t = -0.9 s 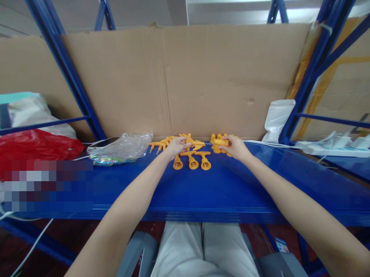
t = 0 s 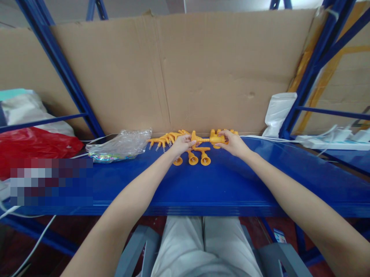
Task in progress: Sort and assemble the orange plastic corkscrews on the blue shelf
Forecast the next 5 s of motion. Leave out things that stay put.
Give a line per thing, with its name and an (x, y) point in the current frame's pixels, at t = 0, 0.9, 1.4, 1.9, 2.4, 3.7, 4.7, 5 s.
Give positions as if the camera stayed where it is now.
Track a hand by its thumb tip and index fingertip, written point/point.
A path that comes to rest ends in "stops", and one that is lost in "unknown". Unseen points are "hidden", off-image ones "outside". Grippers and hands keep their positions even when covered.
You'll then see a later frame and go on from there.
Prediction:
right hand: (215, 144)/(216, 136) (215, 141)/(217, 135) (218, 141)/(216, 133) (214, 136)/(218, 138) (218, 129)/(221, 140) (217, 131)/(219, 144) (218, 132)/(219, 141) (219, 130)/(218, 141)

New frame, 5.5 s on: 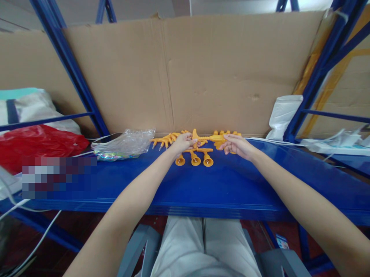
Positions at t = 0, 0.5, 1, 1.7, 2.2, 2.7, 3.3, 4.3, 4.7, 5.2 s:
right hand: (222, 135)/(223, 139) (223, 132)/(221, 143) (220, 137)/(221, 140) (222, 132)/(221, 143) (220, 136)/(221, 142) (219, 135)/(221, 144) (219, 139)/(219, 141) (219, 133)/(221, 143) (223, 132)/(221, 139) (217, 141)/(217, 138)

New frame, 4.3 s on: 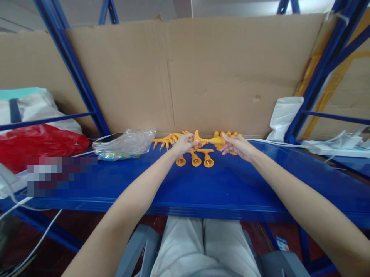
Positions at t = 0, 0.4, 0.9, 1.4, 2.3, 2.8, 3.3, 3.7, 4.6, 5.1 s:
orange corkscrew T-handle: (200, 139) (199, 139) (199, 139) (199, 139) (192, 138) (175, 137) (172, 148) (177, 149) stops
orange bell-shaped corkscrew sleeve: (218, 141) (217, 140) (216, 140) (216, 140) (209, 143) (180, 147) (171, 159) (174, 161) stops
assembled orange corkscrew: (181, 159) (181, 159) (181, 159) (181, 159) (181, 159) (181, 159) (181, 159) (184, 157) (191, 157) (191, 157)
assembled orange corkscrew: (195, 158) (195, 158) (195, 158) (195, 158) (195, 158) (195, 158) (195, 158) (196, 158) (204, 158) (204, 158)
left hand: (199, 142)/(200, 140) (198, 141)/(199, 139) (199, 142)/(198, 140) (200, 142)/(199, 140) (194, 139)/(192, 139) (174, 132)/(174, 134) (180, 140)/(177, 142) (182, 146)/(181, 148) (176, 143)/(173, 144) (184, 139)/(186, 136)
right hand: (220, 134)/(222, 143) (224, 133)/(222, 140) (218, 142)/(218, 138) (219, 141)/(220, 140) (223, 136)/(223, 139) (220, 143)/(221, 142) (220, 144)/(219, 144) (218, 144)/(217, 145) (222, 144)/(220, 144) (236, 135)/(232, 136)

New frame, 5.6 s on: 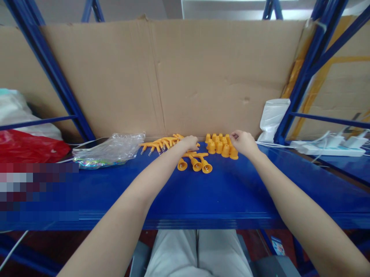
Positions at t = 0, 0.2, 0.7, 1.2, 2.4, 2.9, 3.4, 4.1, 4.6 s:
orange corkscrew T-handle: hidden hidden (188, 133) (180, 142) (185, 143) (189, 144) stops
orange bell-shaped corkscrew sleeve: (234, 153) (234, 153) (234, 151) hidden (217, 146) (214, 146) stops
left hand: (196, 149)/(196, 146) (196, 151)/(195, 146) (190, 137)/(187, 136) (183, 148)/(184, 144) (188, 147)/(187, 142) (191, 149)/(190, 145) stops
right hand: (231, 137)/(228, 138) (232, 142)/(234, 142) (231, 157)/(235, 158) unknown

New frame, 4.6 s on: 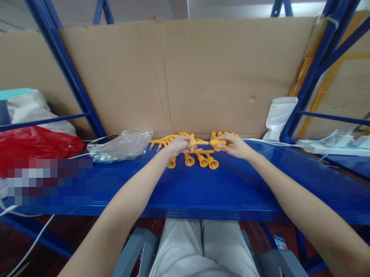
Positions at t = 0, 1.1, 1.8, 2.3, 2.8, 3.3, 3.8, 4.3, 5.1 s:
right hand: (217, 145)/(214, 141) (220, 131)/(220, 142) (222, 132)/(222, 149) (219, 135)/(221, 140) (220, 134)/(221, 142) (220, 132)/(222, 146) (220, 132)/(220, 140) (219, 132)/(222, 145) (218, 133)/(220, 146)

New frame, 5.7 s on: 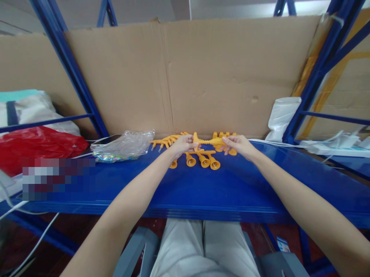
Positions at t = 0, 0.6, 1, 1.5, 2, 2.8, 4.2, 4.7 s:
right hand: (218, 137)/(222, 145) (219, 136)/(219, 142) (218, 140)/(220, 143) (217, 139)/(219, 140) (216, 147)/(216, 137) unknown

